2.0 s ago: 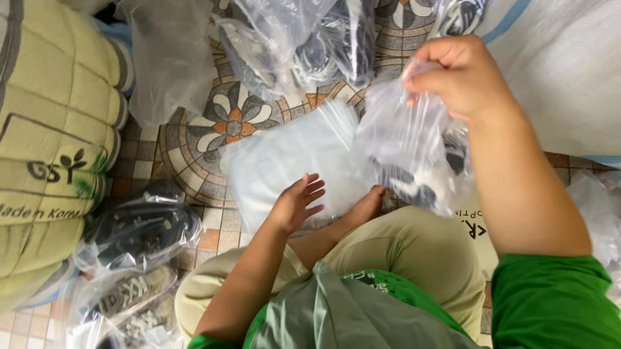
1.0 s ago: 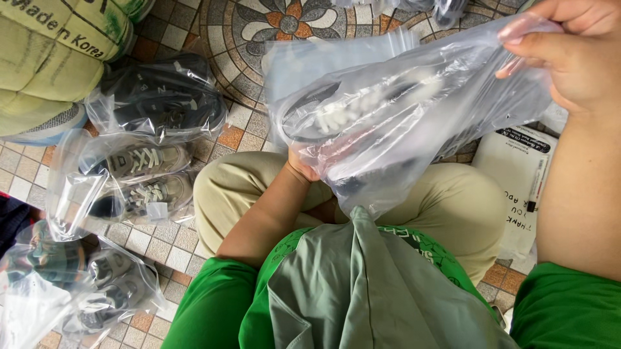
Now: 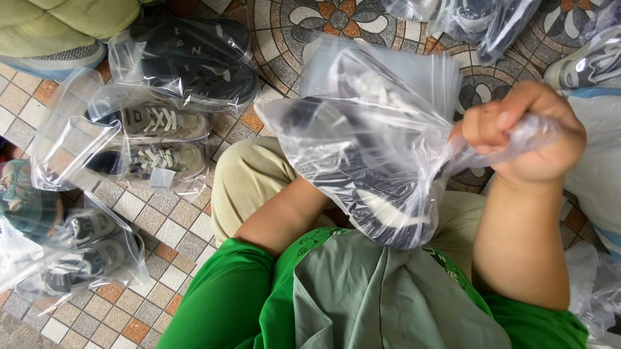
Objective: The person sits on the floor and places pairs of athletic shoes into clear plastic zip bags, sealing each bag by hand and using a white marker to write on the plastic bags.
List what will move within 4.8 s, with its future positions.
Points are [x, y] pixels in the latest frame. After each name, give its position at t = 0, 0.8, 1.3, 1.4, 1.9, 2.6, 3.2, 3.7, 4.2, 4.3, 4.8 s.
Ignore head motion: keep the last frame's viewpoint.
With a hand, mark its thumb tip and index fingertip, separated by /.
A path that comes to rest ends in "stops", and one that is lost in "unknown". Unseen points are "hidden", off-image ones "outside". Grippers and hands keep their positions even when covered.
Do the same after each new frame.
crumpled translucent plastic bag: [374, 145] [362, 134] [362, 126] [361, 125] [346, 125] [335, 115] [397, 98] [410, 89] [399, 59] [400, 61] [375, 75]
gray and white sneaker: [378, 102] [371, 93] [375, 76] [376, 78] [366, 82] [348, 86] [428, 113] [431, 113] [462, 84] [465, 81] [456, 47]
gray and white sneaker: [364, 184] [334, 167] [338, 164] [336, 165] [334, 161] [331, 126] [349, 91] [365, 83] [385, 62] [383, 59] [363, 82]
left hand: [332, 106]/[328, 114] [310, 100]/[299, 103] [329, 85]/[329, 81] [326, 87]/[328, 81] [280, 116]/[299, 101] [287, 83]/[321, 64] [341, 74]/[354, 72] [348, 83]/[361, 87] [363, 75]/[329, 59] [369, 79]/[336, 60] [330, 57]/[319, 83]
right hand: [535, 133]/[509, 135] [466, 148]/[451, 132] [453, 119]/[437, 134] [456, 115]/[428, 122] [415, 140]/[410, 117] [398, 175]/[391, 160] [473, 106]/[459, 102] [498, 91]/[490, 89] [471, 14]/[461, 23] [471, 19]/[454, 29] [439, 97]/[425, 91]

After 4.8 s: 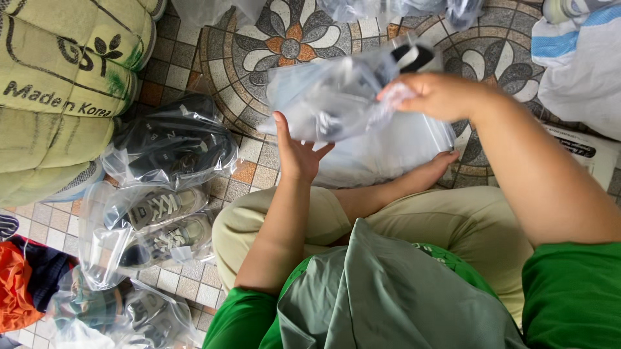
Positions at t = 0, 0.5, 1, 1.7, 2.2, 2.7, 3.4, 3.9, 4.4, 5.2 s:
crumpled translucent plastic bag: [340, 97] [330, 126] [316, 132] [326, 121] [315, 125] [319, 114] [315, 125] [305, 99] [285, 44] outside
gray and white sneaker: [383, 73] [391, 96] [402, 106] [440, 105] [433, 116] stops
gray and white sneaker: [330, 109] [321, 121] [309, 110] [314, 102] [303, 100] [366, 91] [433, 71] [436, 64] [433, 67] [430, 70]
left hand: [277, 113]/[288, 126] [284, 155]/[296, 153] [250, 156]/[264, 150] [254, 120]/[222, 118] [263, 114]/[262, 127] [236, 106]/[247, 120] [268, 150]/[271, 146] [266, 125]/[260, 120] [300, 139]/[269, 139] [281, 126]/[265, 126]
right hand: [401, 109]/[387, 105] [410, 119]/[395, 77] [410, 130]/[408, 99] [446, 96]/[448, 97] [338, 114]/[351, 105] [412, 89]/[408, 74] [445, 108]/[450, 76] [303, 76]/[306, 73] unknown

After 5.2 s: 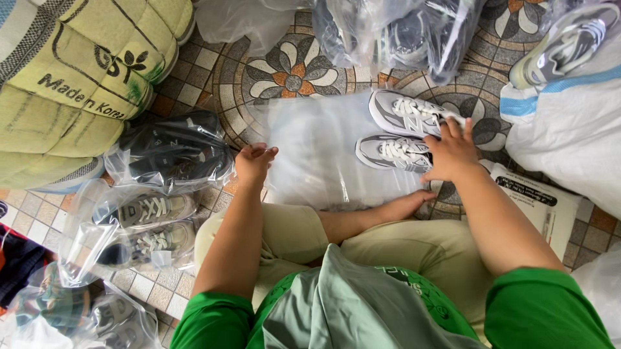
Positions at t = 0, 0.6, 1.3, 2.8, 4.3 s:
gray and white sneaker: [396, 153] [421, 148] [421, 147] [421, 147] [434, 144]
gray and white sneaker: [415, 114] [458, 117] [462, 127] stops
clear zip bag: [340, 150] [323, 143] [326, 141] [325, 191] [385, 147]
left hand: [279, 146]/[265, 145] [350, 139]/[341, 136] [365, 164]/[363, 164] [352, 217]/[349, 216] [331, 157]/[343, 137]
right hand: [420, 185]/[427, 143] [431, 185]/[458, 157] [401, 159]/[407, 140] [351, 223]/[347, 210] [453, 179]/[459, 171]

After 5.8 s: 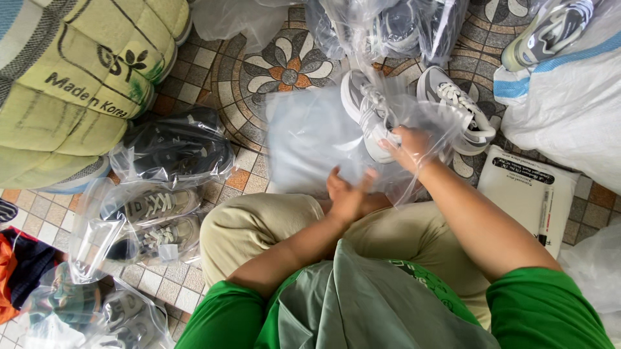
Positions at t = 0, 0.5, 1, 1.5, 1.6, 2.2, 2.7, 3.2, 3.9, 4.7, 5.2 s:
gray and white sneaker: [370, 113] [360, 104] [361, 105] [360, 104] [360, 104] [360, 104] [360, 104] [360, 104] [360, 104] [390, 81] [382, 57]
gray and white sneaker: [456, 109] [456, 109] [456, 109] [456, 112] [456, 111] [481, 184] [346, 135] [326, 120] [325, 127] [338, 95] [328, 62]
clear zip bag: [388, 136] [362, 137] [354, 144] [362, 137] [362, 137] [362, 133] [350, 125] [336, 119] [346, 135] [361, 78] [358, 50]
left hand: [383, 183]/[352, 169] [346, 172]/[343, 174] [339, 178]/[334, 176] [374, 178]/[348, 157] [404, 196]/[390, 167] [381, 163]/[400, 140] [409, 179]/[413, 144] [397, 187]/[409, 168] [362, 165]/[350, 179] [271, 69]/[267, 60] [275, 48]/[278, 35]
right hand: [375, 144]/[390, 134] [374, 143]/[382, 131] [379, 136]/[381, 109] [465, 160]/[480, 130] [463, 153]/[479, 128] [526, 215]/[535, 198] [396, 162]/[401, 159] [358, 180]/[367, 176] [397, 146]/[411, 142] [468, 32]/[465, 18] [454, 32]/[446, 18]

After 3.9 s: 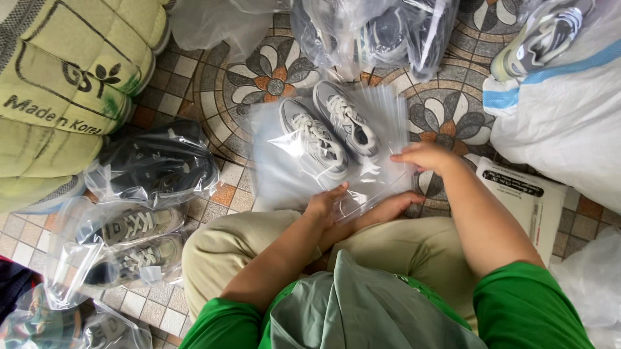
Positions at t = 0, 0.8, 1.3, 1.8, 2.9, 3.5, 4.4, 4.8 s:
gray and white sneaker: [346, 118] [377, 103] [369, 77] [348, 118] [356, 112] [334, 216] [358, 205] [370, 207]
gray and white sneaker: [313, 141] [324, 116] [313, 81] [310, 122] [315, 115] [307, 204] [310, 207] [315, 209]
clear zip bag: [335, 150] [347, 104] [343, 74] [329, 141] [338, 124] [323, 225] [323, 203] [351, 201]
left hand: [351, 181]/[340, 193] [250, 94]/[247, 83] [255, 72]/[257, 57] [296, 192]/[289, 182] [271, 154]/[270, 148] [277, 197]/[279, 196] [289, 210]/[269, 162] [344, 195]/[347, 198]
right hand: [386, 161]/[401, 155] [457, 55]/[453, 42] [443, 54]/[434, 40] [384, 162]/[373, 159] [423, 128]/[425, 122] [357, 295]/[359, 201] [403, 191]/[398, 189] [410, 189]/[408, 190]

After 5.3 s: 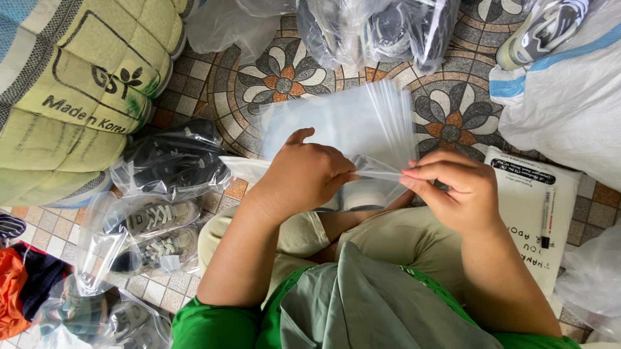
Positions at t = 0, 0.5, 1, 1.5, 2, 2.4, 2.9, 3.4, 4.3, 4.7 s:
gray and white sneaker: [364, 189] [365, 185] [366, 181] [362, 192] [360, 190] [356, 191] [357, 182] [344, 203] [331, 140] [328, 123]
gray and white sneaker: [328, 200] [332, 198] [335, 196] [326, 199] [331, 192] [336, 198] [322, 188] [317, 198] [307, 113] [305, 87]
clear zip bag: [354, 177] [379, 174] [350, 178] [342, 184] [340, 180] [344, 176] [333, 180] [322, 187] [289, 111] [279, 88]
left hand: [352, 181]/[351, 180] [378, 181]/[373, 184] [339, 191]/[336, 194] [325, 185]/[316, 193] [325, 180]/[322, 180] [350, 178]/[342, 178] [316, 188]/[308, 193] [317, 188]/[306, 192] [227, 156]/[199, 140] [266, 138]/[267, 145]
right hand: [403, 180]/[406, 181] [391, 182]/[395, 182] [398, 176]/[404, 171] [369, 181]/[379, 192] [360, 176]/[364, 189] [361, 176]/[363, 187] [363, 182]/[364, 181] [341, 185]/[343, 194] unknown

